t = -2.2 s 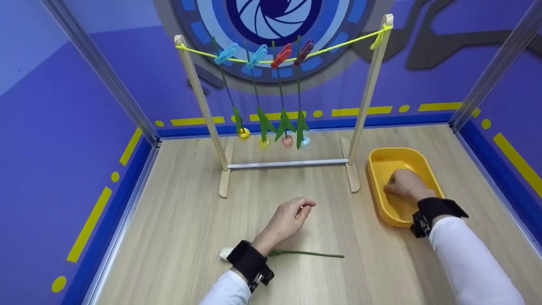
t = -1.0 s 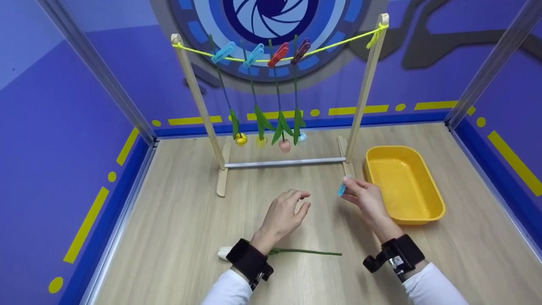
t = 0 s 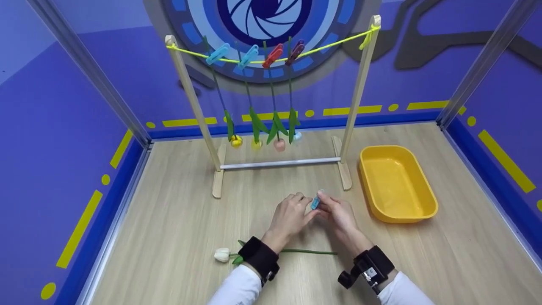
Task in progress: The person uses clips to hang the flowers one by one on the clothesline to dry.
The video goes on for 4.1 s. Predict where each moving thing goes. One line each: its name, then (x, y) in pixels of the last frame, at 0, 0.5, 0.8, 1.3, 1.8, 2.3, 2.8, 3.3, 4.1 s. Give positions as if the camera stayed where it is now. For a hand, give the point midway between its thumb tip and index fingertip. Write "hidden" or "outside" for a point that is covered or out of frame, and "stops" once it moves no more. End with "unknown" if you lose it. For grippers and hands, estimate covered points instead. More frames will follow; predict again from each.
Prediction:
left hand: (317, 208) (314, 210) (309, 206) (308, 208) (308, 210) (307, 210) (294, 228) (290, 244) (289, 250)
right hand: (320, 197) (320, 200) (324, 200) (322, 208) (319, 216) (321, 212) (326, 209) (331, 207) (332, 209)

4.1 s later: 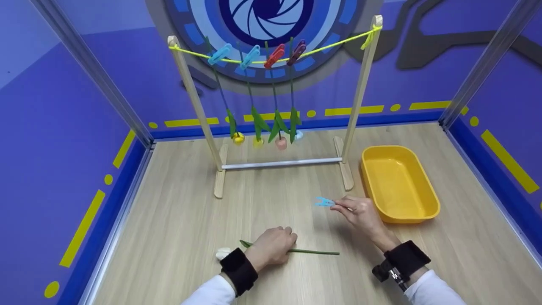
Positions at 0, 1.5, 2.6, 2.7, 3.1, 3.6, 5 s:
light blue clothespin: (326, 202) (330, 202) (330, 205) (330, 206) (329, 204) (330, 205) (346, 192)
white tulip with green stem: (279, 250) (262, 206) (276, 166) (280, 157) (291, 137) (300, 120) (308, 112)
left hand: (290, 250) (277, 207) (288, 165) (290, 158) (297, 139) (308, 117) (315, 107)
right hand: (334, 209) (339, 208) (340, 211) (340, 211) (339, 209) (339, 210) (356, 198)

